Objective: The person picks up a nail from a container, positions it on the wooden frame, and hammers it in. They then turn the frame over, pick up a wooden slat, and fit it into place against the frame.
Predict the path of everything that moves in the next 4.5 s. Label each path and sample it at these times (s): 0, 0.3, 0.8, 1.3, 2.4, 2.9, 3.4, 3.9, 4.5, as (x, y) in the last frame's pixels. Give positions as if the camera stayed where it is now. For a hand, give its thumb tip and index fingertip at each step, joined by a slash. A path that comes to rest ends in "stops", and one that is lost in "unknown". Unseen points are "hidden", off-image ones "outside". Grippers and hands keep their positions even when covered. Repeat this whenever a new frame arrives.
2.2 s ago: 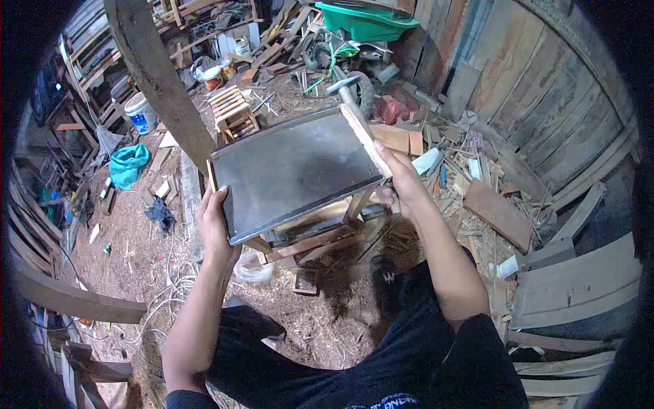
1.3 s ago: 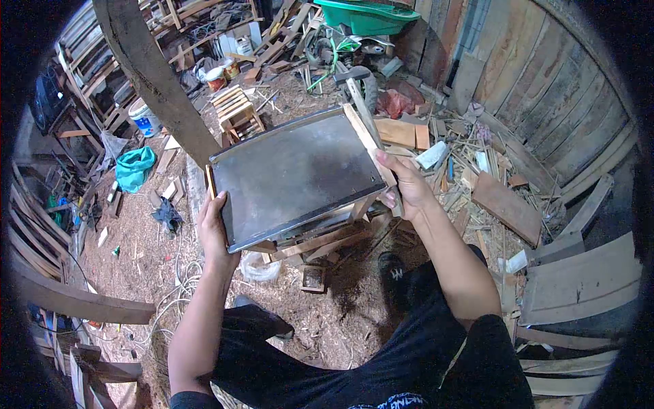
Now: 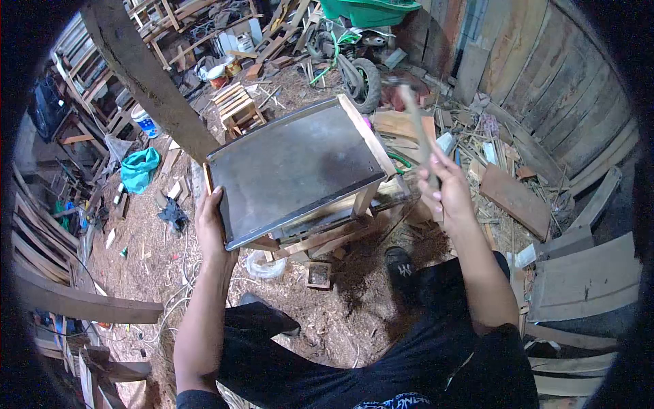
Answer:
hammer with wooden handle: (421, 135) (413, 139) (417, 143) (419, 168) (421, 128) (396, 116) (445, 147) (458, 162) (411, 155)
left hand: (217, 187)/(220, 175) (216, 183)/(222, 173) (212, 164)/(217, 155) stops
right hand: (428, 154)/(423, 134) (428, 160)/(424, 139) (442, 176)/(432, 151) (442, 202)/(434, 181) (420, 138)/(416, 120) (413, 134)/(404, 114) (449, 157)/(442, 139) (465, 183)/(465, 164) (430, 195)/(422, 167)

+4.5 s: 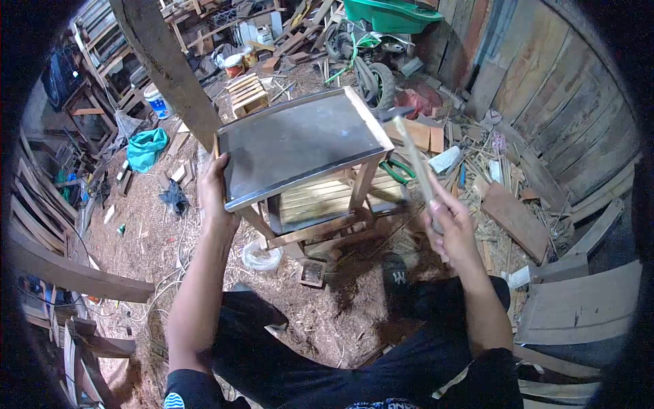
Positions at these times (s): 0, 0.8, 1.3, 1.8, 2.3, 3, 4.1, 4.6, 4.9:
wooden stool frame with dark top panel: (304, 166) (302, 167) (301, 165) (301, 166) (302, 165) (304, 174) (302, 173) (310, 150) (306, 154)
hammer with wooden handle: (417, 164) (370, 113) (380, 87) (398, 121) (380, 206) (367, 205) stops
left hand: (220, 150)/(229, 145) (225, 155)/(228, 140) (225, 157)/(227, 141) (202, 156)/(224, 143) (230, 202)/(253, 199) (220, 134)/(243, 165) (218, 129)/(242, 161) (234, 157)/(260, 173) (238, 172)/(257, 182)
right hand: (431, 204)/(427, 176) (422, 155)/(399, 123) (420, 150)/(405, 109) (407, 144)/(404, 151) (368, 171)/(363, 162) (372, 114)/(356, 140) (373, 117)/(360, 146) (354, 138)/(353, 140) (346, 147)/(348, 151)

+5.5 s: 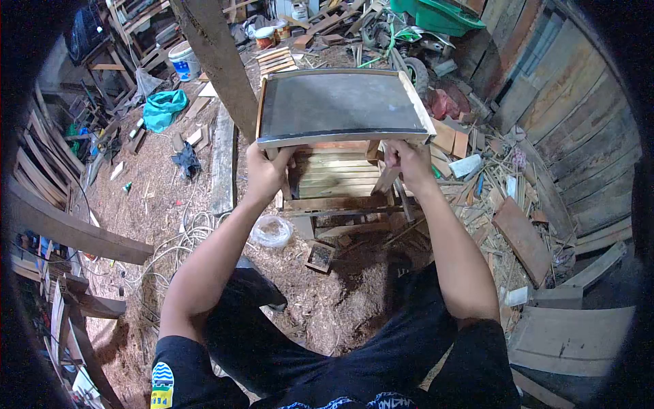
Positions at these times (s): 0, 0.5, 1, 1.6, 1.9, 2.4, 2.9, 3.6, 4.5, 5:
wooden stool frame with dark top panel: (342, 138) (342, 137) (339, 136) (339, 138) (349, 124) (352, 114) (351, 104) (359, 113) (346, 107) (355, 93)
left hand: (297, 142)/(300, 143) (293, 142)/(296, 141) (284, 141)/(292, 137) (271, 107)/(278, 109) (273, 107)/(276, 100) (258, 111)/(285, 121) (224, 108)/(275, 96) (290, 124)/(292, 103) (289, 106)/(294, 110) (289, 127)/(290, 114)
right hand: (388, 136)/(393, 149) (386, 140)/(388, 146) (387, 140)/(384, 138) (421, 108)/(402, 108) (424, 129)/(411, 122) (449, 116)/(425, 124) (462, 129)/(436, 116) (431, 113)/(421, 112) (404, 118)/(413, 129) (411, 129)/(414, 129)

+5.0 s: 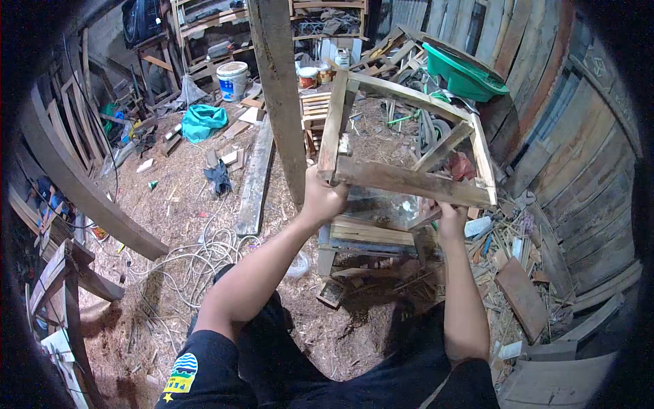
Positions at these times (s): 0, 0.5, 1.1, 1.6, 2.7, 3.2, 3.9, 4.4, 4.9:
wooden stool frame with dark top panel: (399, 155) (415, 162) (385, 174) (391, 189) (382, 171) (401, 176) (395, 170) (394, 166) (382, 158)
left hand: (347, 173)/(350, 162) (328, 158)/(344, 141) (319, 136)/(318, 148) (313, 136)/(328, 154) (321, 144)/(335, 159) (349, 185)/(348, 169) (348, 181)/(350, 181) (346, 173)/(346, 174) (323, 166)/(325, 171)
right hand: (435, 189)/(437, 189) (458, 193)/(459, 188) (429, 210)/(422, 198) (466, 183)/(452, 193) (468, 198)/(446, 194) (469, 172)/(448, 180) (429, 189)/(436, 194) (426, 194)/(434, 196) (447, 195)/(434, 181)

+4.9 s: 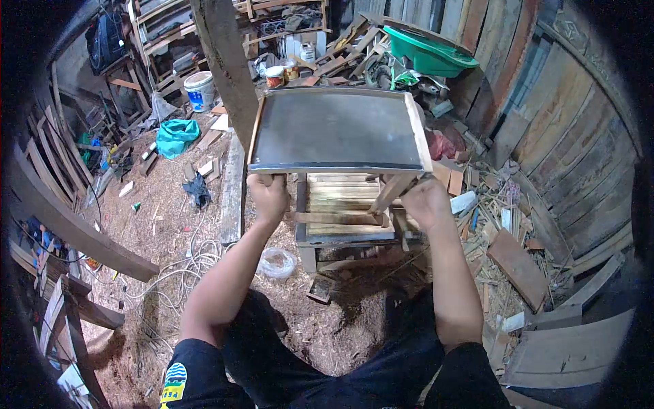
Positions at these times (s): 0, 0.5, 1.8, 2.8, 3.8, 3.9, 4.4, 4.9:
wooden stool frame with dark top panel: (339, 148) (358, 161) (343, 189) (313, 157) (300, 151) (298, 156) (318, 174) (309, 169)
hammer with wooden handle: (399, 225) (399, 225) hidden (392, 215) (430, 175) (405, 188) (375, 196) (439, 171)
left hand: (281, 165)/(284, 170) (292, 192)/(300, 170) (265, 163)/(285, 166) (282, 182)/(267, 175) (288, 190)/(264, 182) (286, 190)/(264, 182) (248, 175)/(265, 181) (257, 175)/(268, 185)
right hand: (413, 176)/(398, 164) (422, 163)/(408, 163) (418, 164)/(405, 170) (393, 230)/(397, 216) (450, 218)/(437, 205) (428, 233)/(417, 214) (406, 236)/(394, 221) (438, 250)/(434, 205)

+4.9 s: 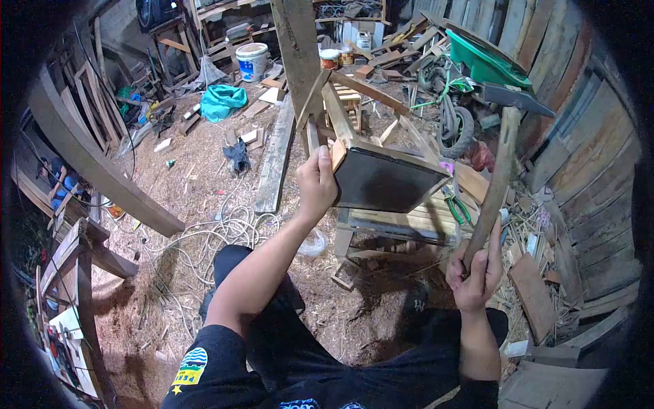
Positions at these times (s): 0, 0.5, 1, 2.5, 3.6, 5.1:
wooden stool frame with dark top panel: (374, 151) (375, 165) (379, 162) (407, 182) (404, 182) (423, 163)
hammer with wooden handle: (499, 179) (431, 171) (402, 192) (474, 206) (443, 185) (443, 185)
left hand: (322, 147)/(330, 159) (323, 152)/(326, 166) (323, 150)/(328, 164) (374, 162)/(375, 167) (371, 157)/(372, 163) (381, 151)/(374, 154)
right hand: (490, 251)/(488, 209) (469, 236)/(467, 202) (435, 239)/(426, 226) (471, 200)/(462, 198) (448, 171)/(441, 178) (451, 172)/(455, 180)

